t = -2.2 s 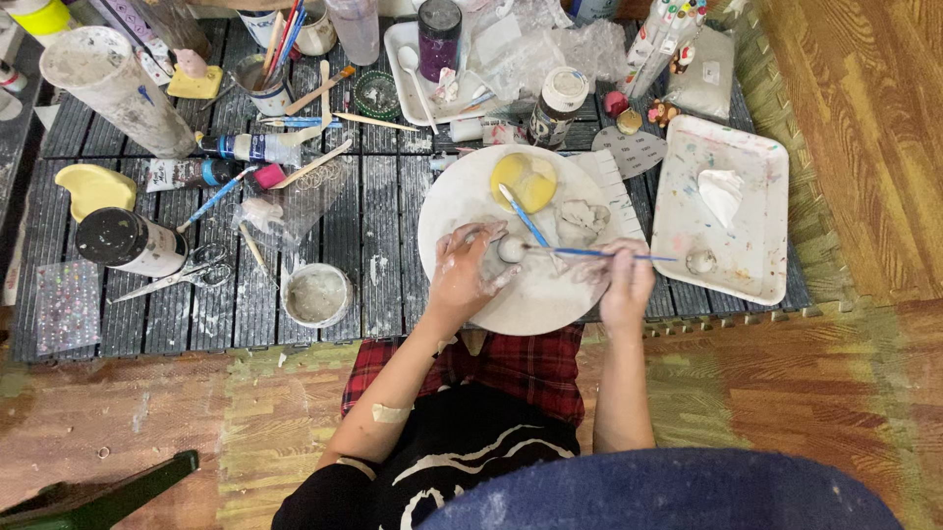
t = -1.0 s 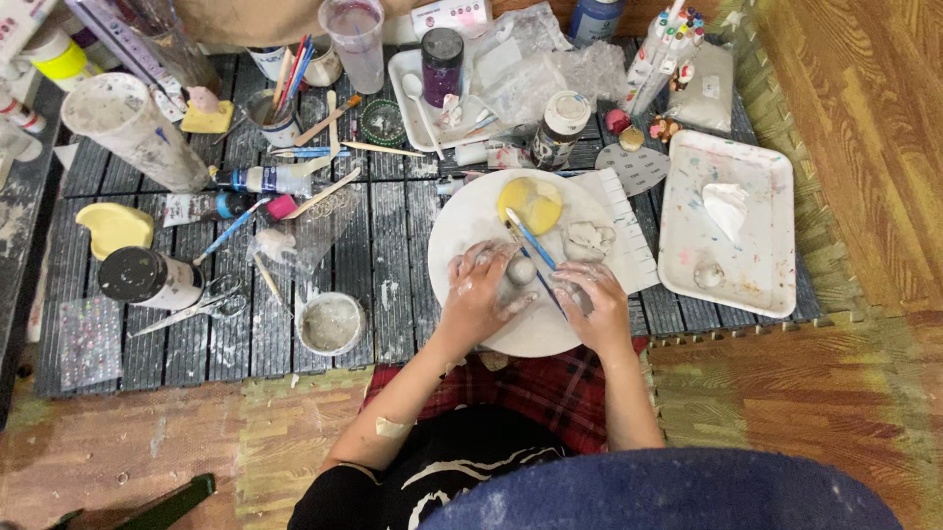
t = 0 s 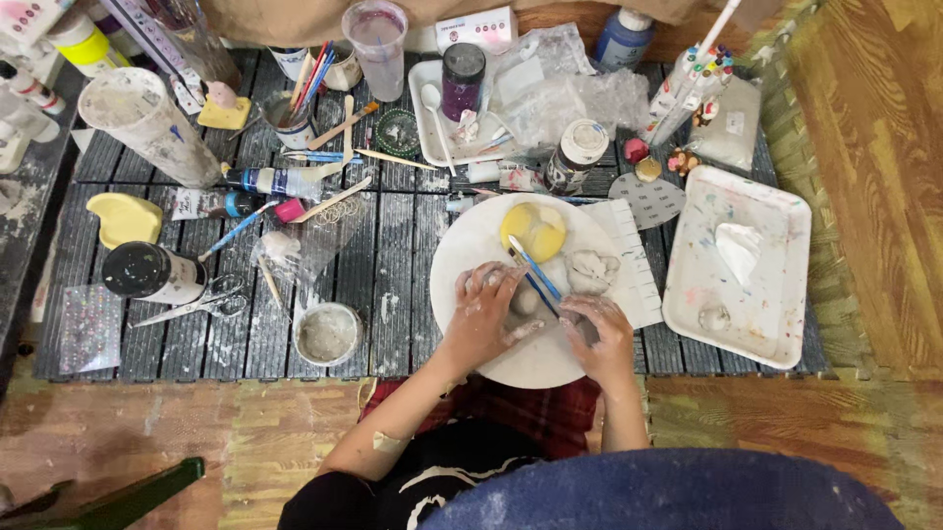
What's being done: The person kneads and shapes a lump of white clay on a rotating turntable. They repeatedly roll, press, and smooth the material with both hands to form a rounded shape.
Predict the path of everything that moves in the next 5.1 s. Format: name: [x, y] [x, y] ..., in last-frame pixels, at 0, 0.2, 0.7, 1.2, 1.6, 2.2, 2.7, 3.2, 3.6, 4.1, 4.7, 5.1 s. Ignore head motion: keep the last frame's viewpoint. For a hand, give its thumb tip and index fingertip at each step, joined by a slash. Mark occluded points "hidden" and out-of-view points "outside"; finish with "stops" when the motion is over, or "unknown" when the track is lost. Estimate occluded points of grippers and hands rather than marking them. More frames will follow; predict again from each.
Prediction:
small flattened clay piece: hidden hidden hidden hidden hidden [499, 286] [515, 297] [519, 306] stops
left hand: [542, 327]/[522, 266] [542, 329]/[522, 266] [528, 323]/[514, 267] [533, 326]/[520, 260] [520, 289]/[499, 255] [508, 297]/[502, 270] [512, 307]/[503, 278] [520, 321]/[510, 285] [520, 327]/[507, 288] [510, 314]/[494, 283] [510, 316]/[495, 284] [507, 315]/[500, 292]
right hand: [566, 325]/[565, 307] [566, 324]/[570, 307] [562, 310]/[567, 302] [559, 304]/[566, 295] [569, 320]/[575, 311] [572, 313]/[577, 304] [531, 317]/[541, 291] [529, 310]/[536, 302] [521, 319]/[526, 298] [527, 312]/[534, 302] stops

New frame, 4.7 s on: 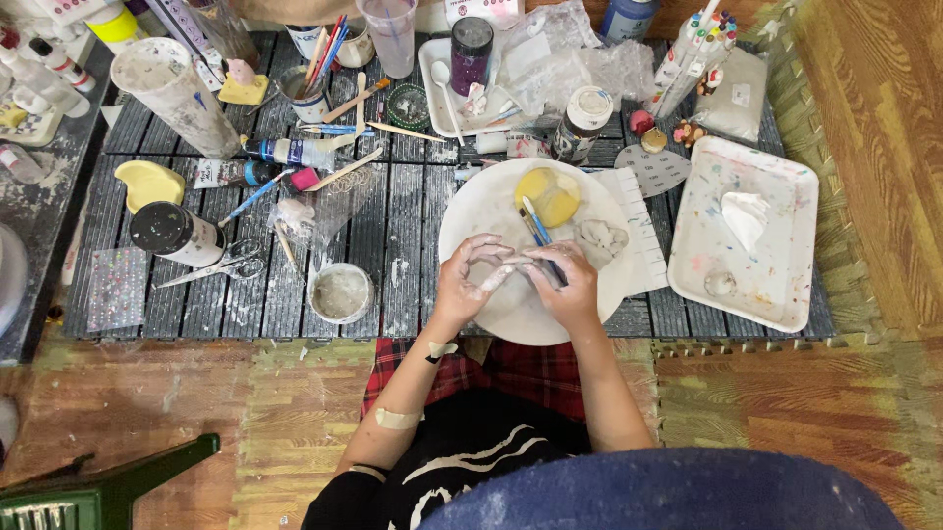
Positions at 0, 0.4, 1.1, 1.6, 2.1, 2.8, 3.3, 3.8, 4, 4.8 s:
left hand: [511, 271]/[497, 239] [509, 271]/[502, 247] [513, 276]/[505, 249] [512, 277]/[508, 261] [516, 285]/[510, 258] [519, 295]/[509, 264] [519, 283]/[510, 261] stops
right hand: [528, 265]/[533, 253] [528, 267]/[532, 252] [528, 267]/[537, 254] [523, 272]/[530, 258] [530, 269]/[537, 261] [528, 273]/[537, 263] [519, 271]/[519, 261] [520, 279]/[515, 262] [520, 276]/[519, 263] [528, 267]/[532, 258]

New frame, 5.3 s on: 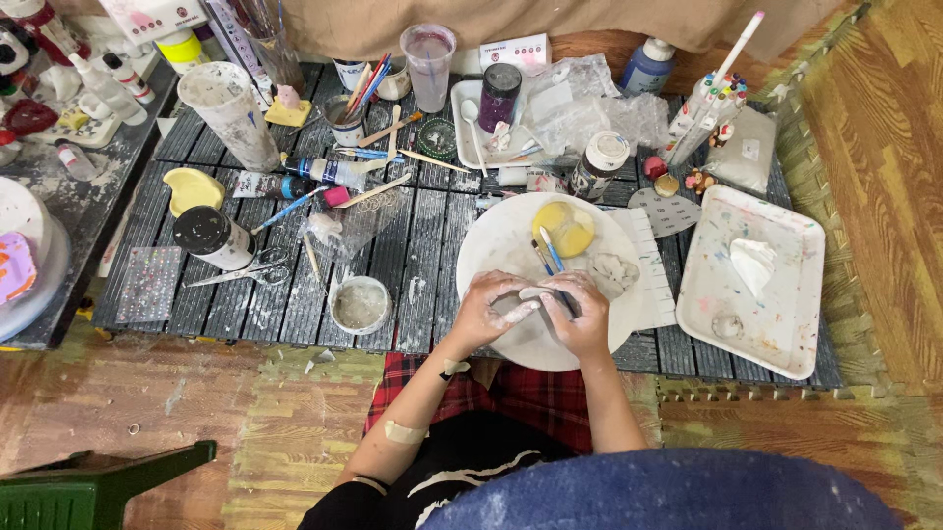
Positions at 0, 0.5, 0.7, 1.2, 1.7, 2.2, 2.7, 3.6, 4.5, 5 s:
small flattened clay piece: [532, 293] [541, 289] [577, 267] [559, 265] [542, 272] [536, 276] [536, 276] [537, 274] [527, 261] [539, 256]
rounded clay figure: hidden hidden [537, 287] [531, 289] [518, 285] [520, 293] [520, 291] [518, 283] [509, 271] [517, 268]
left hand: [534, 310]/[532, 291] [531, 305]/[531, 278] [535, 306]/[528, 268] [537, 311]/[535, 267] [531, 298]/[521, 254] [533, 305]/[523, 256] [533, 302]/[524, 255] [527, 302]/[511, 257] [516, 289]/[511, 242] [524, 288]/[520, 242]
right hand: [544, 295]/[550, 287] [554, 288]/[560, 284] [582, 279]/[583, 269] [562, 281]/[567, 266] [543, 288]/[552, 272] [537, 291]/[547, 276] [537, 292]/[547, 277] [539, 295]/[548, 280] [523, 274]/[533, 262] [538, 273]/[550, 257]

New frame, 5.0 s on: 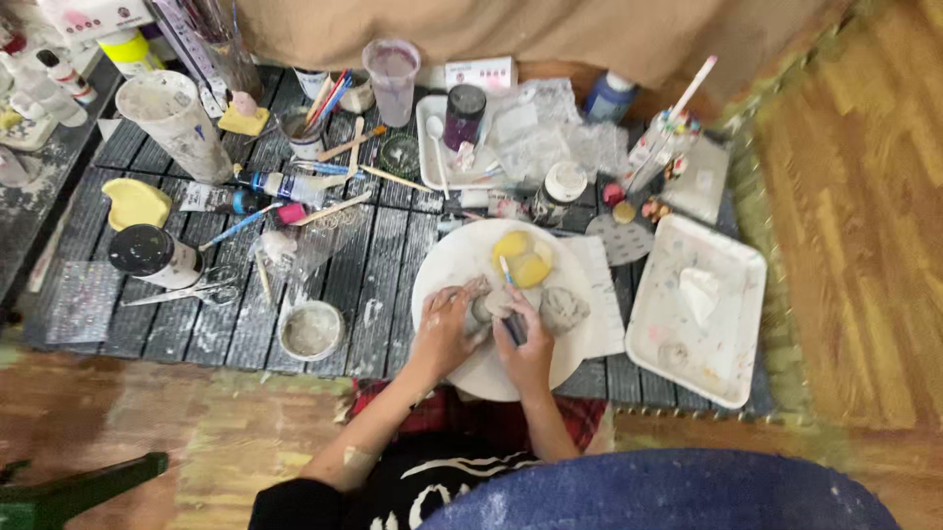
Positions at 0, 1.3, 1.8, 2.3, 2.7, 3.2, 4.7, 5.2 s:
small flattened clay piece: [498, 303] [509, 325] [496, 313] [496, 318] [499, 315] [495, 317] [490, 325] [491, 325]
rounded clay figure: [477, 312] [479, 339] [476, 332] [475, 334] [474, 333] [470, 327] [466, 341] [467, 342]
left hand: [485, 332]/[480, 287] [492, 358]/[472, 304] [493, 340]/[481, 290] [492, 345]/[482, 296] [494, 343]/[483, 297] [489, 340]/[482, 290] [489, 340]/[486, 312] [490, 340]/[486, 311]
right hand: [497, 320]/[508, 304] [507, 345]/[515, 331] [500, 332]/[508, 319] [501, 338]/[507, 324] [504, 335]/[512, 324] [497, 335]/[505, 323] [493, 339]/[499, 314] [495, 340]/[499, 319]

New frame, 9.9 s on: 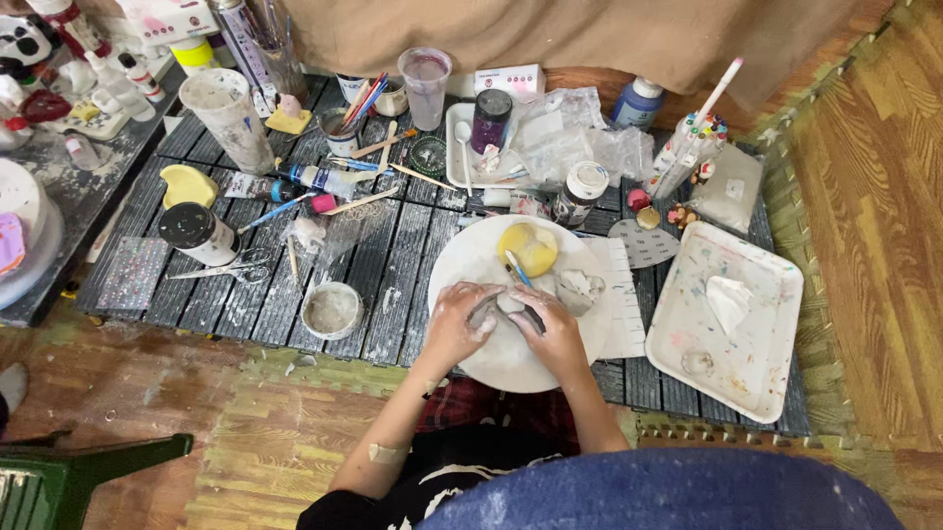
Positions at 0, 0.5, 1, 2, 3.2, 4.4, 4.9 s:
small flattened clay piece: [508, 302] [508, 302] [507, 300] [511, 299] [511, 298] [510, 298] [502, 268]
rounded clay figure: [485, 314] [486, 315] [487, 314] [490, 313] [492, 314] [493, 313] [486, 286]
left hand: [495, 317]/[502, 289] [501, 318]/[504, 289] [506, 317]/[503, 283] [497, 306]/[501, 291] [500, 312]/[503, 292] [504, 312]/[501, 275] [510, 289]/[498, 253]
right hand: [511, 315]/[515, 293] [509, 318]/[515, 294] [509, 314]/[517, 289] [512, 315]/[518, 289] [512, 314]/[518, 288] [510, 318]/[522, 278] [524, 280]/[525, 242]

